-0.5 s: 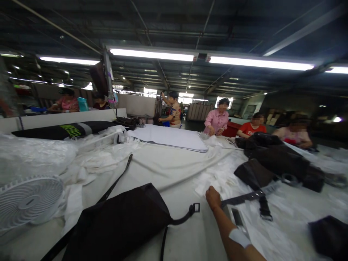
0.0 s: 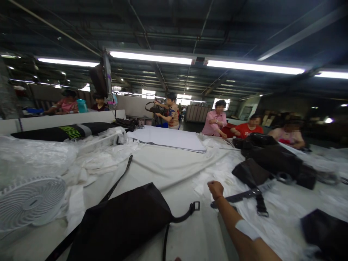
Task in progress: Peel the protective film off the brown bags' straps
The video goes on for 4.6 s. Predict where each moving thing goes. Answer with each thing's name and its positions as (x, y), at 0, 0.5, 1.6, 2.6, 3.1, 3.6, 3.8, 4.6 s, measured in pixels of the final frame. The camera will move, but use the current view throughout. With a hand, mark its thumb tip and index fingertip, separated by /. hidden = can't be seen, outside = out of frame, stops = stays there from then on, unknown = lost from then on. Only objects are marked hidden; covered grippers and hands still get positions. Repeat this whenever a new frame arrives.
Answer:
translucent white plastic sleeve: (209, 186) (207, 183) outside outside outside outside outside outside
right hand: (210, 184)/(209, 186) (210, 174)/(207, 174) outside/(182, 258) outside outside outside (191, 251)/(188, 254) (184, 252)/(181, 251)

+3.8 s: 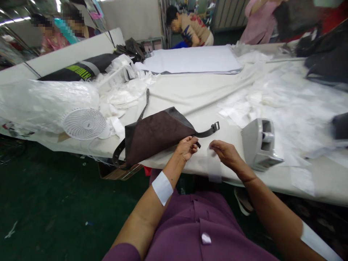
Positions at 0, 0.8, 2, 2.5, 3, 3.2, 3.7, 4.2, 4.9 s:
translucent white plastic sleeve: (214, 164) (205, 162) (206, 164) (208, 168) (211, 176) (209, 172) (206, 175) (203, 165) (203, 164)
left hand: (201, 138)/(194, 141) (201, 139)/(199, 140) (200, 140)/(198, 142) (201, 147)/(195, 150) (202, 154)/(196, 157) (202, 153)/(195, 156) (203, 148)/(197, 153) stops
right hand: (213, 148)/(211, 150) (207, 150)/(204, 150) (205, 148)/(202, 147) (203, 149)/(203, 147) (206, 157)/(206, 154) (205, 157)/(206, 154) (207, 160)/(206, 158) stops

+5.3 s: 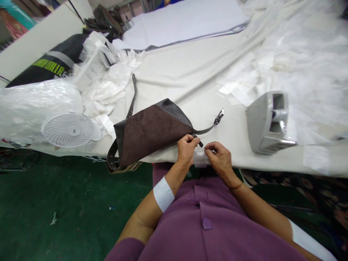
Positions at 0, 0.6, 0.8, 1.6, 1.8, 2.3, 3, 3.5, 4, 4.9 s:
brown suede bag with buckle strap: (152, 130) (153, 129) (152, 130) (153, 129) (152, 130) (152, 130) (152, 129) (165, 123) (175, 119) (157, 129)
translucent white plastic sleeve: (201, 157) (203, 157) (204, 159) (203, 150) (202, 147) (200, 149) (198, 145) (202, 149) (206, 157) (201, 156)
left hand: (200, 138)/(194, 143) (200, 143)/(194, 148) (201, 144)/(195, 148) (197, 139)/(192, 143) (196, 136)/(191, 141) (193, 134)/(191, 139) (192, 133)/(193, 135) (196, 136)/(197, 134) unknown
right hand: (208, 150)/(205, 149) (206, 148)/(204, 145) (205, 146)/(204, 144) (199, 134)/(198, 132) (201, 133)/(201, 133) (195, 134)/(197, 139) (193, 132)/(194, 135) (196, 136)/(195, 139) (201, 139)/(197, 134) (199, 144)/(198, 141)

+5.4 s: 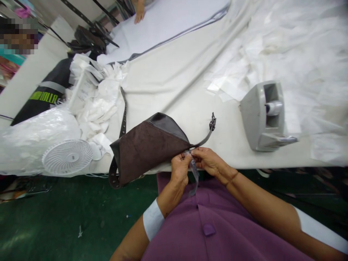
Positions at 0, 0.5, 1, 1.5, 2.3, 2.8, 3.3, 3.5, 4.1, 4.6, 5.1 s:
brown suede bag with buckle strap: (148, 147) (149, 147) (149, 146) (147, 146) (150, 146) (142, 151) (140, 154) stops
translucent white plastic sleeve: (194, 173) (188, 170) (189, 162) (186, 160) (189, 157) (187, 171) stops
small piece of clear tape: hidden hidden hidden hidden hidden hidden hidden hidden (276, 122) (292, 112) (290, 142)
left hand: (194, 154)/(192, 152) (189, 161)/(188, 158) (187, 166)/(191, 153) (184, 174)/(189, 169) (190, 151)/(186, 154) (192, 152)/(187, 155) (189, 153)/(186, 155) stops
right hand: (192, 154)/(192, 154) (189, 154)/(191, 155) (188, 153)/(192, 154) (185, 148)/(189, 150) (186, 149)/(190, 151) (217, 152)/(213, 150) (289, 119)/(290, 118) (287, 118)/(291, 116) (278, 119)/(280, 118) (294, 115)/(298, 113) (296, 145)/(305, 148)

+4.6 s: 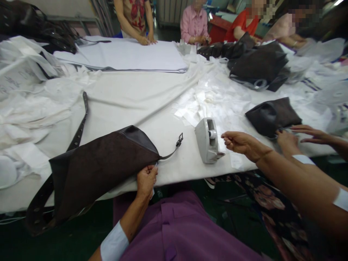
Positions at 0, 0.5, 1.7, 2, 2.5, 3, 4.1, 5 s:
brown suede bag with buckle strap: (102, 168) (101, 168) (110, 164) (111, 162) stops
translucent white plastic sleeve: (153, 185) (154, 186) (153, 184) (154, 176) (154, 175) (153, 194) (155, 198) (169, 190)
small piece of clear tape: (220, 138) (221, 156) (180, 176) (155, 171) (155, 170) (156, 171) (156, 172) (158, 173)
left hand: (157, 167)/(155, 169) (158, 168)/(155, 170) (157, 167)/(155, 168) (156, 171)/(156, 171) (155, 174)/(156, 172) (154, 173)/(154, 175) (158, 174)/(150, 177) (149, 178)/(152, 173)
right hand: (221, 139)/(222, 138) (224, 157)/(227, 159) (181, 179)/(182, 179) (156, 174)/(158, 177) (155, 171)/(160, 176) (155, 171)/(158, 172) (154, 175)/(158, 178) (159, 171)/(159, 172)

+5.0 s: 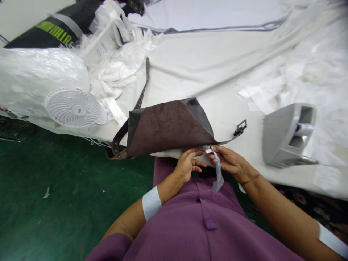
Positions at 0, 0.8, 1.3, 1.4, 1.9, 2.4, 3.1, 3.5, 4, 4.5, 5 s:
translucent white plastic sleeve: (218, 171) (222, 174) (222, 173) (222, 173) (222, 171) (221, 168) (221, 153) (225, 163) (231, 178) (227, 180) (228, 179)
left hand: (198, 153)/(200, 149) (200, 153)/(200, 153) (203, 155)/(197, 154) (202, 155)/(197, 153) (200, 154)/(195, 150) (209, 148)/(199, 147) (226, 145)/(224, 141) (233, 135)/(240, 129) (201, 160)/(202, 154) (205, 150)/(206, 156) (207, 154)/(202, 155)
right hand: (210, 149)/(210, 151) (211, 149)/(209, 153) (210, 149)/(210, 154) (211, 149)/(210, 154) (211, 148)/(209, 153) (213, 150)/(215, 152) (217, 151)/(215, 156) (217, 154)/(216, 155) (215, 153)/(219, 158) (217, 155)/(225, 159) (219, 155)/(221, 158)

